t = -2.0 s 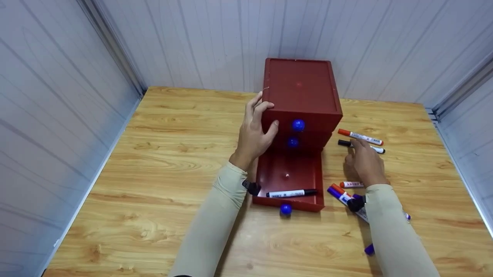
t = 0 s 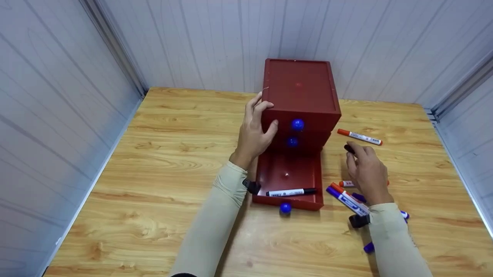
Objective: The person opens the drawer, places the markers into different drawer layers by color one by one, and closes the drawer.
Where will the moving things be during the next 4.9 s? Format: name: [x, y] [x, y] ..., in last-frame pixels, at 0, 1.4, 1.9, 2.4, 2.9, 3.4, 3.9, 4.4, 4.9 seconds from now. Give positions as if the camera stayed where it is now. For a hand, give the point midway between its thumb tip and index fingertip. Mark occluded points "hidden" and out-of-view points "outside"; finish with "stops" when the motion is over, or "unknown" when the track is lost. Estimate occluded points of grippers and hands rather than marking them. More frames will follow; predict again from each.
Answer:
black-capped white marker: [354, 152] [351, 152] [344, 152] [330, 156] [316, 162] [300, 164] [292, 176] [290, 180] [287, 184]
right hand: [346, 146] [345, 149] [339, 149] [327, 149] [313, 150] [295, 160] [284, 173] [283, 178] [285, 178]

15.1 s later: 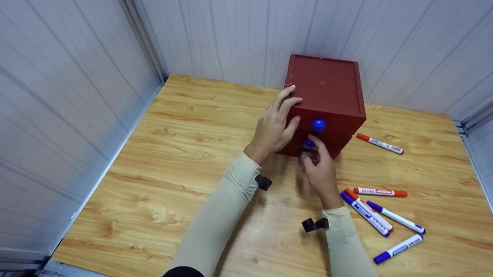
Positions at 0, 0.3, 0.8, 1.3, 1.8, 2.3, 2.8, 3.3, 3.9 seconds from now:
red drawer with blue knob: [310, 141] [311, 142] [312, 144] [312, 146] [312, 151] [312, 155] [311, 157] [313, 160] [312, 162]
right hand: [303, 144] [303, 145] [304, 148] [305, 152] [306, 158] [305, 162] [304, 167] [306, 169] [305, 171]

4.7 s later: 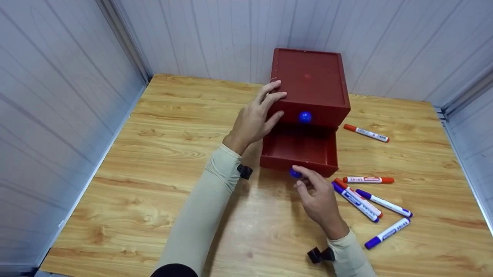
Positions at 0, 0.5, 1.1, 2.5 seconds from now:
red drawer with blue knob: [298, 162] [298, 167] [297, 173] [298, 181]
right hand: [293, 174] [293, 178] [291, 184] [294, 190]

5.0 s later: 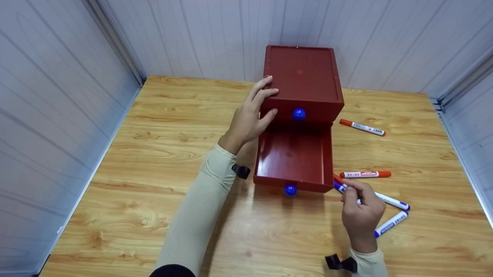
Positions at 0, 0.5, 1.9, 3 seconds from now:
blue-capped white marker: [344, 191] [344, 191] [349, 196] [350, 200]
right hand: [346, 182] [360, 181] [355, 200] [350, 200]

